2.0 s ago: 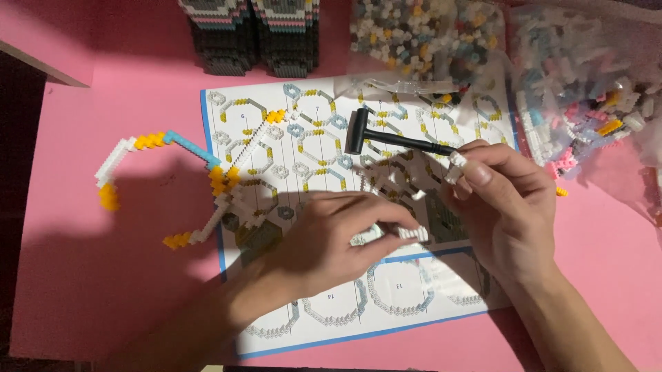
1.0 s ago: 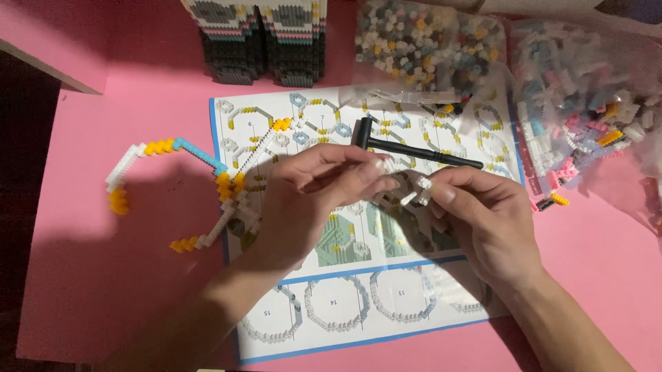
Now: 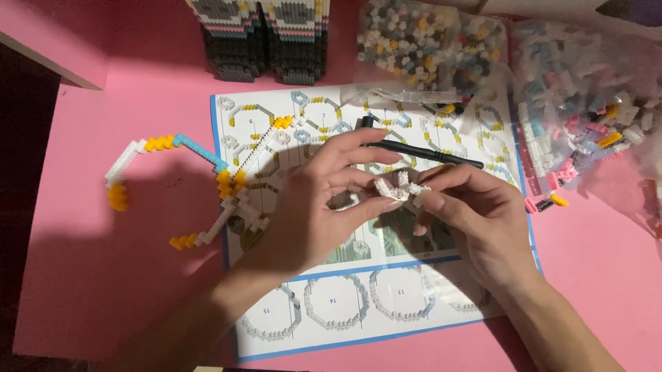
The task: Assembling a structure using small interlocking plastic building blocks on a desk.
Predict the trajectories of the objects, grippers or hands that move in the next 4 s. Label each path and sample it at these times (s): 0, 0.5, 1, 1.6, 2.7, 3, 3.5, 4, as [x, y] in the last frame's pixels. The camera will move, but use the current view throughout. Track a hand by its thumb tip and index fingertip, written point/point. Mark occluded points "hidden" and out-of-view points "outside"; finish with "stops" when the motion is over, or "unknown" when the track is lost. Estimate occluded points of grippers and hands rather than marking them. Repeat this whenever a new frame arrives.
white ridged block strip: [386, 189] [392, 186] [398, 192] [394, 188] [399, 183] [399, 185] stops
small white block cluster: [411, 188] [417, 180] [411, 200] [404, 198] [398, 199] [397, 198] [403, 193] [412, 190]
left hand: [395, 206]/[386, 136] [396, 202]/[408, 163] [397, 215]/[397, 169] [396, 204]/[397, 178] [388, 191]/[395, 172] [393, 194]/[392, 177] [388, 190]/[392, 178] [401, 199]/[400, 178]
right hand: [426, 198]/[426, 196] [437, 176]/[430, 183] [423, 191]/[415, 195] [417, 192]/[411, 195] [414, 192]/[409, 195] [414, 192]/[407, 195] [403, 210]/[408, 187] [407, 208]/[415, 190]

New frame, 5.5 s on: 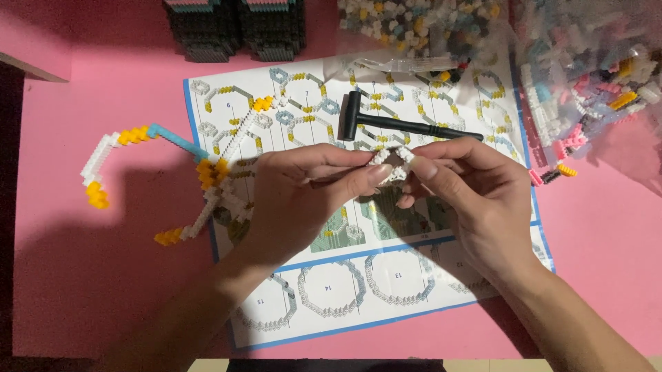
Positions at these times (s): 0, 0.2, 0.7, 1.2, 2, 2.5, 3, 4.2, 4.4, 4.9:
white ridged block strip: [381, 158] [384, 159] [382, 160] [387, 163] [401, 188] [395, 196] [394, 199] [392, 203] [392, 203] [392, 211]
small white block cluster: [401, 165] [399, 167] [399, 167] [407, 160] [415, 185] [409, 193] [408, 197] [408, 203] [411, 200] [412, 206]
left hand: [385, 175]/[375, 163] [382, 176]/[381, 164] [387, 173]/[379, 157] [385, 178]/[382, 163] [402, 195]/[397, 181] [410, 204]/[395, 190] [407, 205]/[402, 183] [408, 207]/[402, 183] [406, 207]/[406, 193] [404, 212]/[403, 203]
right hand: [419, 167]/[416, 160] [417, 166]/[412, 160] [417, 169]/[410, 158] [406, 180]/[414, 160] [410, 204]/[425, 174] [412, 204]/[425, 187] [410, 203]/[421, 190] [408, 209]/[420, 196] [412, 213]/[462, 184] [411, 224]/[483, 194]

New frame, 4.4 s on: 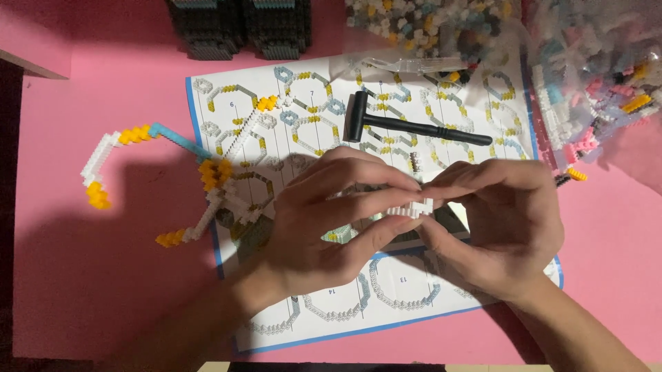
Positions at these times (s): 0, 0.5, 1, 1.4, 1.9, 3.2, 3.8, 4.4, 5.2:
white ridged block strip: [401, 210] [401, 218] [408, 231] [410, 238] [415, 241] [383, 161] [389, 167] [381, 171] [411, 185]
small white block cluster: [421, 208] [422, 214] [427, 225] [430, 233] [437, 237] [419, 184] [405, 183] [408, 179] [425, 197]
left hand: [416, 215]/[417, 201] [414, 221]/[414, 212] [423, 232]/[415, 227] [421, 242]/[419, 230] [429, 252]/[429, 218] [370, 162]/[378, 155] [375, 165]/[386, 155] [382, 172]/[391, 158] [394, 191]/[405, 169]
right hand: [420, 220]/[474, 191] [419, 231]/[496, 203] [429, 234]/[502, 216] [425, 245]/[507, 221] [440, 247]/[518, 222] [419, 198]/[471, 167] [406, 197]/[423, 168] [409, 194]/[420, 163] [404, 208]/[435, 193]

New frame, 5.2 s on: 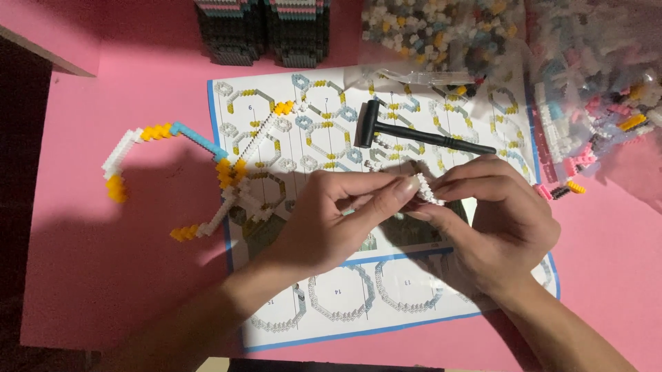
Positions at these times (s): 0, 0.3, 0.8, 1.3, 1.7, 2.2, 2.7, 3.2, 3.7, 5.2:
white ridged block strip: [422, 187] [413, 183] [420, 203] [412, 195] [412, 197] [400, 194] [412, 186] [410, 191] [372, 126] [385, 146]
small white block cluster: [434, 199] [419, 206] [415, 223] [427, 194] [421, 192] [412, 190] [423, 186] hidden hidden hidden
short white block piece: hidden hidden hidden hidden hidden hidden hidden hidden [387, 182] [408, 190]
left hand: [407, 191]/[416, 173] [409, 195]/[421, 186] [414, 212]/[425, 181] [411, 215]/[415, 176] [407, 203]/[416, 195] [406, 180]/[411, 202] [407, 202]/[414, 177] [404, 197]/[412, 183] [360, 132]/[371, 120] [372, 150]/[391, 143]
right hand: [414, 209]/[444, 196] [393, 238]/[428, 198] [428, 214]/[422, 188] [431, 205]/[434, 187] [427, 206]/[424, 194] [423, 196]/[423, 189] [436, 191]/[436, 184] [420, 196]/[422, 189] [399, 192]/[406, 176] [417, 203]/[424, 189]

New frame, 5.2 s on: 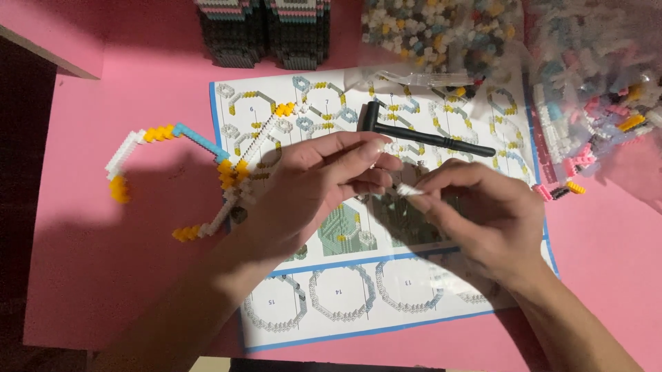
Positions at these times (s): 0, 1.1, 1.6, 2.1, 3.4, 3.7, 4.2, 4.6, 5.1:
white ridged block strip: [386, 148] [406, 176] [408, 177] [410, 177] [407, 176] [406, 178] [405, 177] [401, 179] [406, 181]
short white block piece: [409, 191] [418, 177] [420, 177] [419, 178] [419, 176] [417, 178] [416, 179] [416, 175] [422, 177]
left hand: [373, 151]/[391, 145] [397, 180]/[408, 171] [400, 180]/[414, 171] [401, 179]/[414, 174] [402, 184]/[413, 162] [401, 183]/[411, 178] [400, 177]/[411, 173] [393, 167]/[411, 180] [402, 180]/[409, 170]
right hand: [418, 204]/[424, 190] [431, 185]/[432, 175] [431, 186]/[432, 178] [429, 189]/[432, 185] [432, 185]/[424, 170] [424, 187]/[421, 172] [421, 189]/[419, 176] [425, 184]/[423, 174] [443, 176]/[429, 170]

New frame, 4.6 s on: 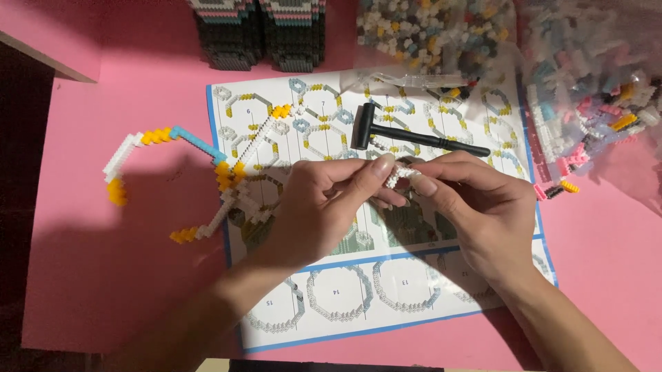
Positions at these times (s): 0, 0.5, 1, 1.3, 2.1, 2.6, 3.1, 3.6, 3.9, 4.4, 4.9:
white ridged block strip: [394, 178] [400, 179] [397, 175] [404, 190] [339, 127] [344, 138] [355, 153] [385, 184] [388, 189] stops
short white block piece: [410, 174] [415, 176] [413, 163] [415, 173] [336, 105] [349, 115] [362, 128] [394, 162] [398, 166] [397, 172] [397, 178]
small white block piece: hidden hidden hidden hidden [355, 188] [356, 187] [383, 194] [420, 172] [413, 170] stops
left hand: [386, 165]/[404, 179] [395, 178]/[403, 169] [386, 175]/[399, 156] [394, 190]/[405, 172] [324, 112]/[338, 103] [336, 120]/[347, 117] [351, 131]/[365, 126] [383, 168]/[400, 152] [385, 175]/[400, 153] [387, 177]/[400, 160] [388, 172]/[406, 157]
right hand: [418, 183]/[417, 173] [436, 175]/[422, 169] [423, 185]/[430, 164] [426, 182]/[432, 171] [373, 209]/[381, 176] [350, 214]/[359, 200] [397, 199]/[399, 197] [427, 179]/[425, 170] [418, 179]/[413, 170] [415, 182]/[413, 176] [418, 181]/[418, 180]

